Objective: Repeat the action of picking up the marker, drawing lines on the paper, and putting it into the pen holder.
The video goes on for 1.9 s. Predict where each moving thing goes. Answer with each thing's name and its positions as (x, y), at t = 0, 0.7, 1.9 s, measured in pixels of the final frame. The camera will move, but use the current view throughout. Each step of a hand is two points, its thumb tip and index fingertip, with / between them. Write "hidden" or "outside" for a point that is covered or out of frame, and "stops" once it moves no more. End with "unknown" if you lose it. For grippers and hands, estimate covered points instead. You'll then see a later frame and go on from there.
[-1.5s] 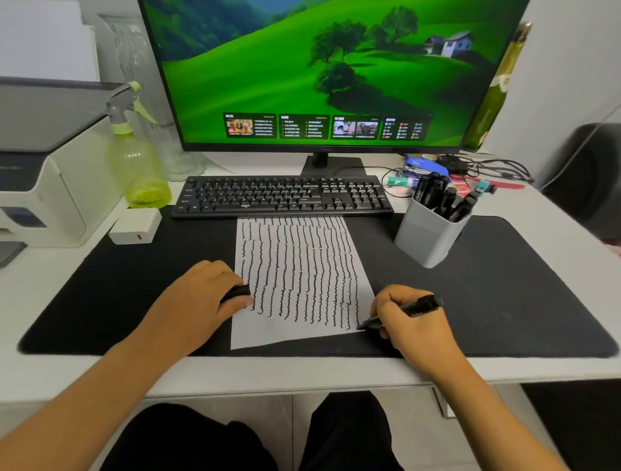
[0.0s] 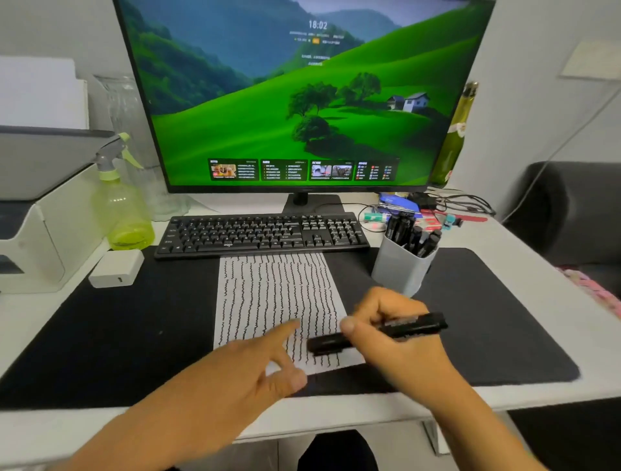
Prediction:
black marker: (383, 332) (436, 204) (422, 236)
black marker cap: (328, 344) (423, 231) hidden
left hand: (305, 369)/(319, 331) (214, 329)/(215, 312) (211, 329)/(215, 310)
right hand: (342, 318)/(357, 335) (429, 189)/(441, 211) (419, 214)/(424, 226)

